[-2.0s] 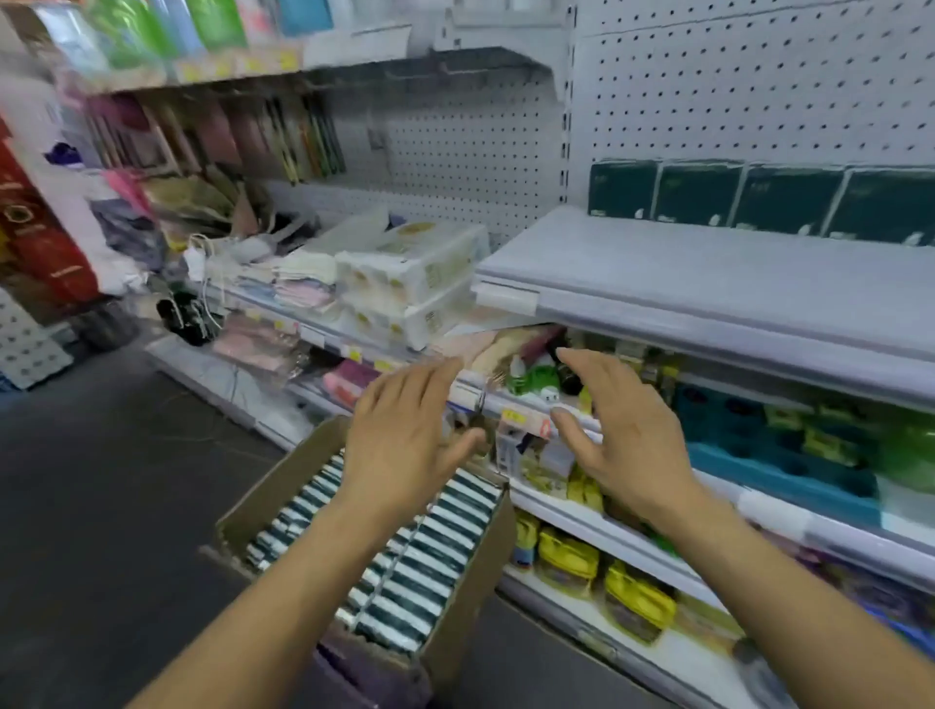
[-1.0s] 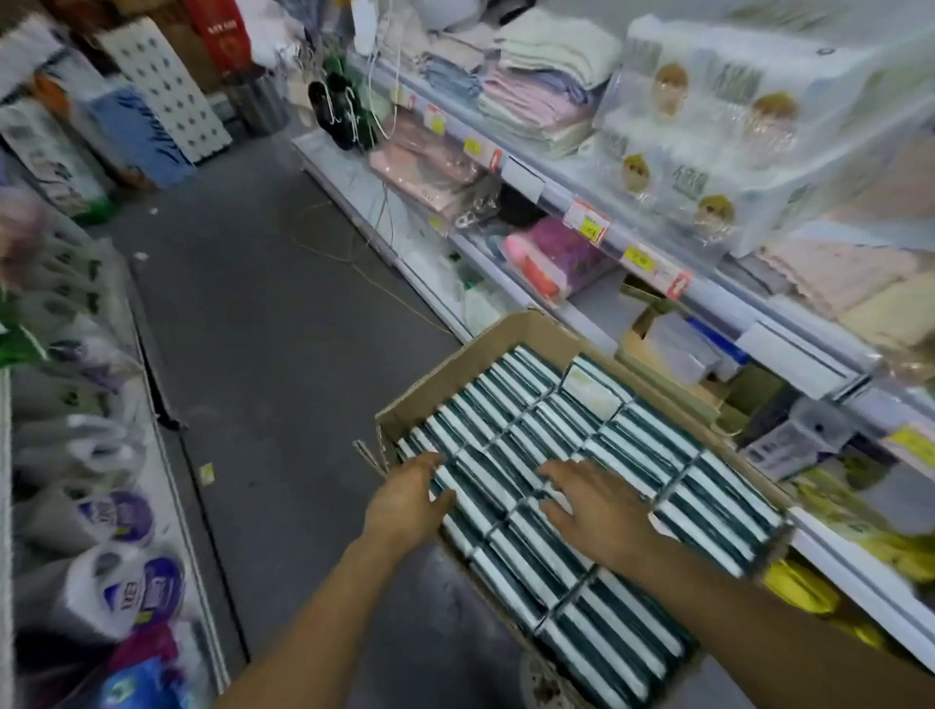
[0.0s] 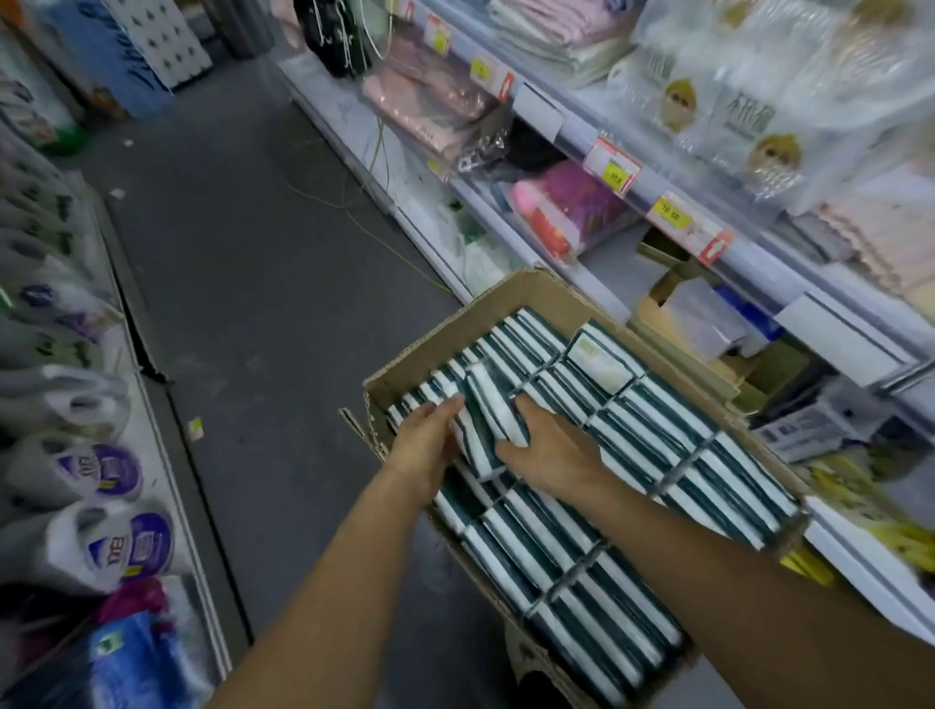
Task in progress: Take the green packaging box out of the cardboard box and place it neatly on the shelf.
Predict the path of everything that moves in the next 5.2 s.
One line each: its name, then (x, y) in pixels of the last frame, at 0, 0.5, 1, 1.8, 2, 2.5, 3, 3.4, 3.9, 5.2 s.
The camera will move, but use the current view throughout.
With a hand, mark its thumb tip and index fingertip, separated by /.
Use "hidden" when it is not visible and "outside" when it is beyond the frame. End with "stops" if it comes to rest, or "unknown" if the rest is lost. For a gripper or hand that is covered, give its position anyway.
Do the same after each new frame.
green tissue pack: (498, 402) (651, 573) hidden hidden hidden hidden hidden hidden hidden hidden
green tissue pack: (470, 431) (608, 600) hidden hidden hidden hidden hidden hidden hidden hidden
left hand: (470, 398)/(461, 399) (596, 522)/(605, 481) unknown
right hand: (496, 436)/(509, 401) (747, 531)/(697, 527) unknown

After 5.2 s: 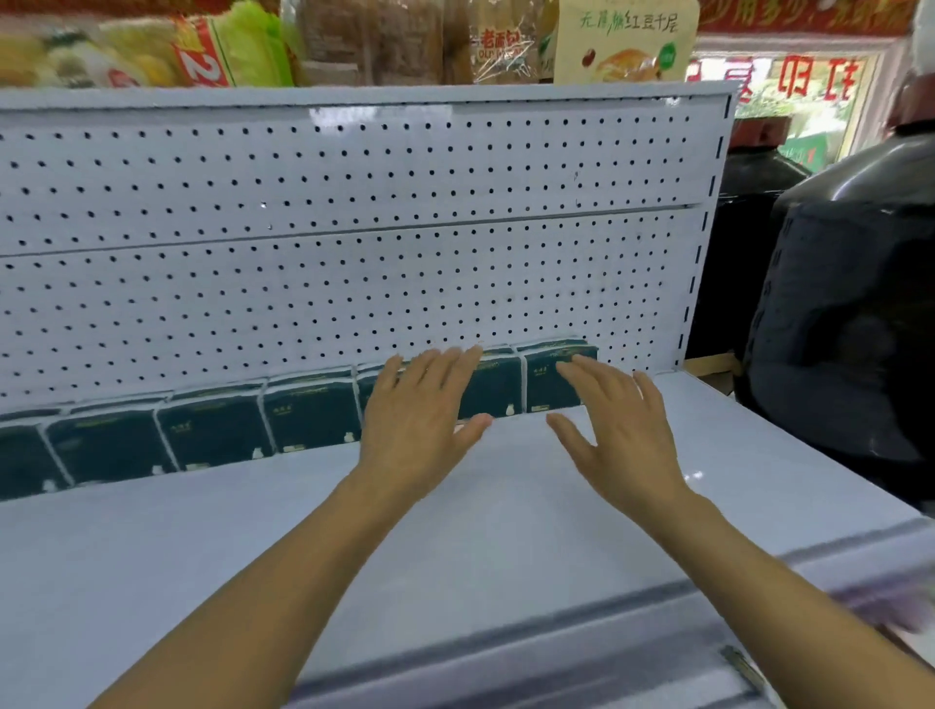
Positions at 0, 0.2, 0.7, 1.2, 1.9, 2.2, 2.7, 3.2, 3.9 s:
left hand: (489, 408)/(472, 343) (440, 525)/(414, 438) outside unknown
right hand: (554, 415)/(565, 368) (525, 511)/(536, 443) outside unknown

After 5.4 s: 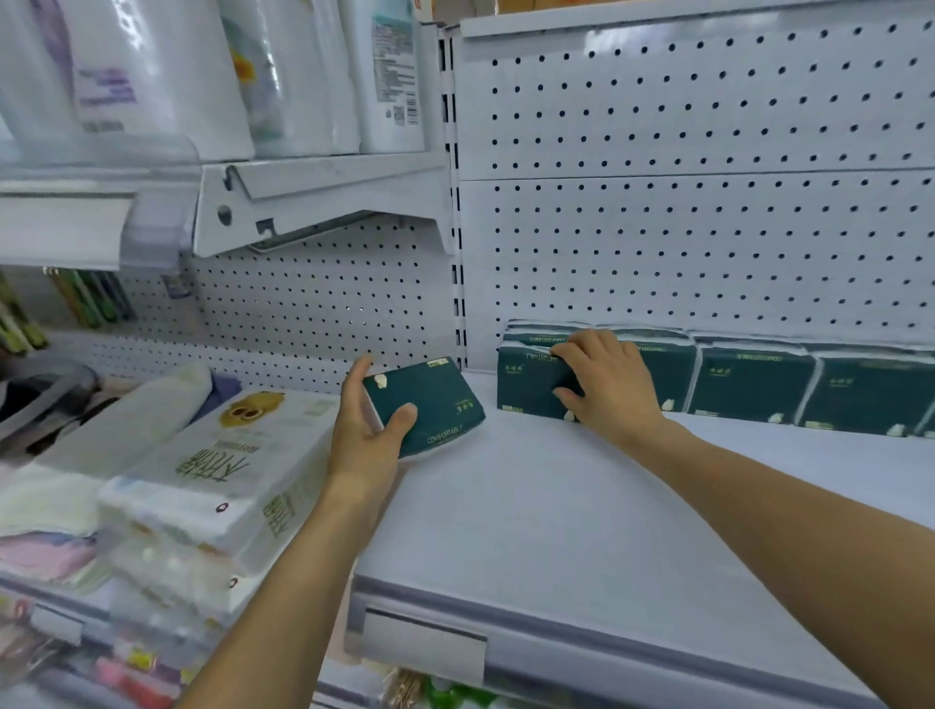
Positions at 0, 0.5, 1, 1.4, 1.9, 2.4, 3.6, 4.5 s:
green tissue pack: (535, 380) (544, 379) (554, 377) (557, 377) (554, 379) (541, 376) stops
green tissue pack: (425, 406) (495, 418) (690, 393) (653, 394) (634, 387) (635, 377) stops
left hand: (409, 401)/(373, 352) (489, 413)/(477, 371) (541, 381)/(527, 331) (534, 382)/(545, 328) (528, 386)/(543, 339) (578, 407)/(550, 331) outside outside
right hand: (564, 395)/(562, 355) (498, 434)/(485, 327) (717, 397)/(741, 403) (674, 413)/(693, 349) (656, 406)/(665, 362) (653, 413)/(679, 347) outside outside

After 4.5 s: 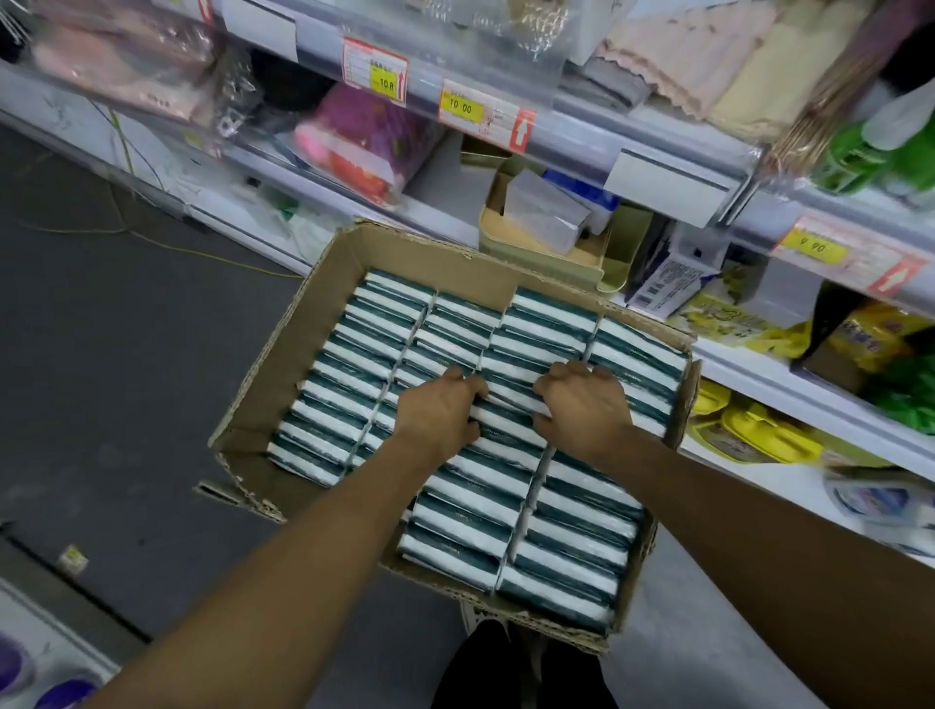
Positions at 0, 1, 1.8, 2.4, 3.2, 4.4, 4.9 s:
green tissue pack: (517, 386) (860, 295) hidden hidden hidden hidden hidden
green tissue pack: (504, 414) (633, 375) hidden hidden hidden hidden hidden
left hand: (475, 418)/(481, 385) (614, 236)/(649, 291) unknown
right hand: (538, 405)/(545, 390) outside unknown

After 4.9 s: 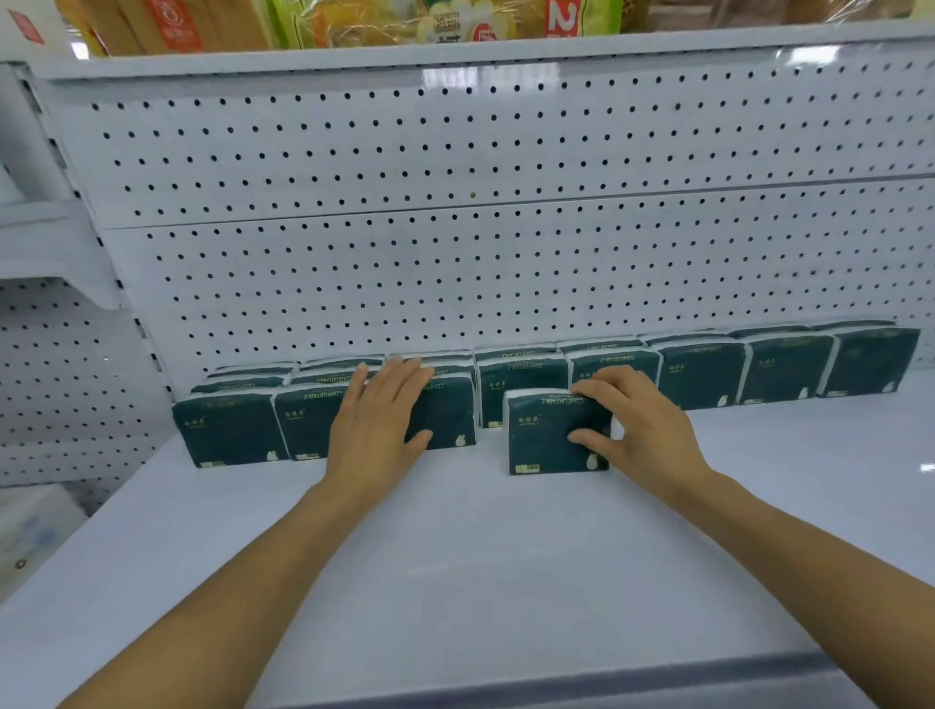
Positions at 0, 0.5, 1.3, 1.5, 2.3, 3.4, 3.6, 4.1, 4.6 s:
green tissue pack: (558, 431) (525, 405) (524, 395) stops
left hand: (425, 429)/(423, 367) (413, 437)/(427, 375) (428, 475)/(385, 390) (351, 633)/(292, 534) outside outside outside outside outside
right hand: (573, 434)/(575, 389) (544, 411)/(544, 372) (513, 456)/(526, 384) (443, 582)/(449, 490) outside outside outside outside outside

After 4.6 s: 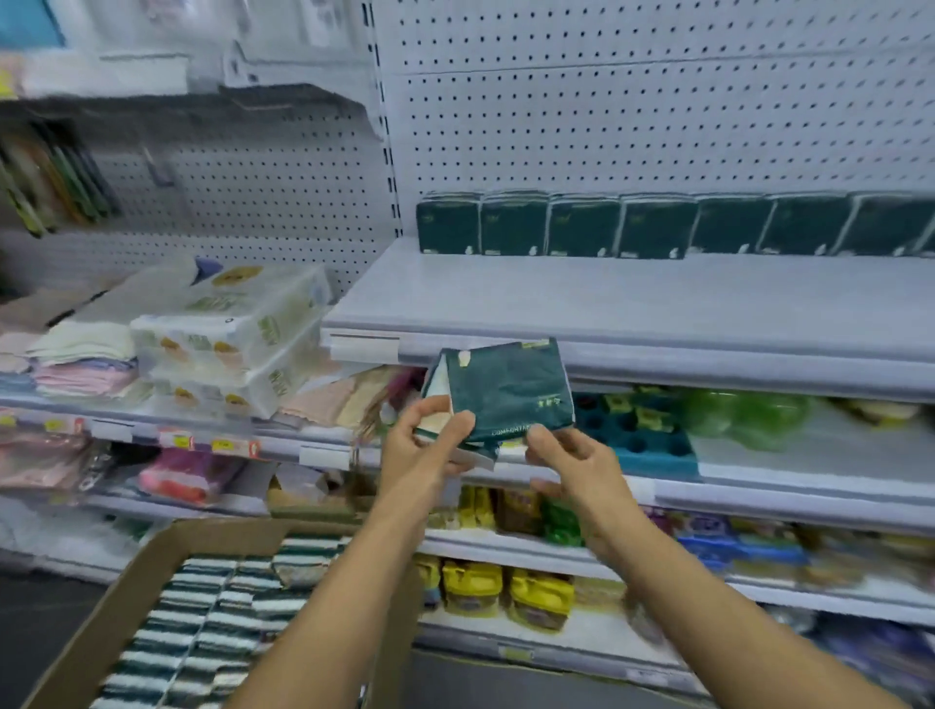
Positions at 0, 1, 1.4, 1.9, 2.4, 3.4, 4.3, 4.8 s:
green tissue pack: (507, 389) (806, 268) (746, 234) (731, 226) (737, 225) (748, 223) stops
green tissue pack: (446, 417) (703, 243) (679, 249) (680, 240) (758, 195) (850, 237) (849, 212) (849, 212)
left hand: (472, 417)/(456, 406) (693, 248)/(664, 206) (667, 253)/(655, 228) (668, 243)/(657, 223) (688, 169)/(707, 212) (732, 242)/(741, 199) (772, 224)/(769, 163) (687, 317)/(663, 260)
right hand: (526, 429)/(529, 427) (805, 272)/(808, 233) (749, 243)/(748, 208) (732, 235)/(734, 198) (769, 210)/(769, 207) (858, 249)/(860, 215) (811, 223)/(831, 175) (741, 296)/(738, 252)

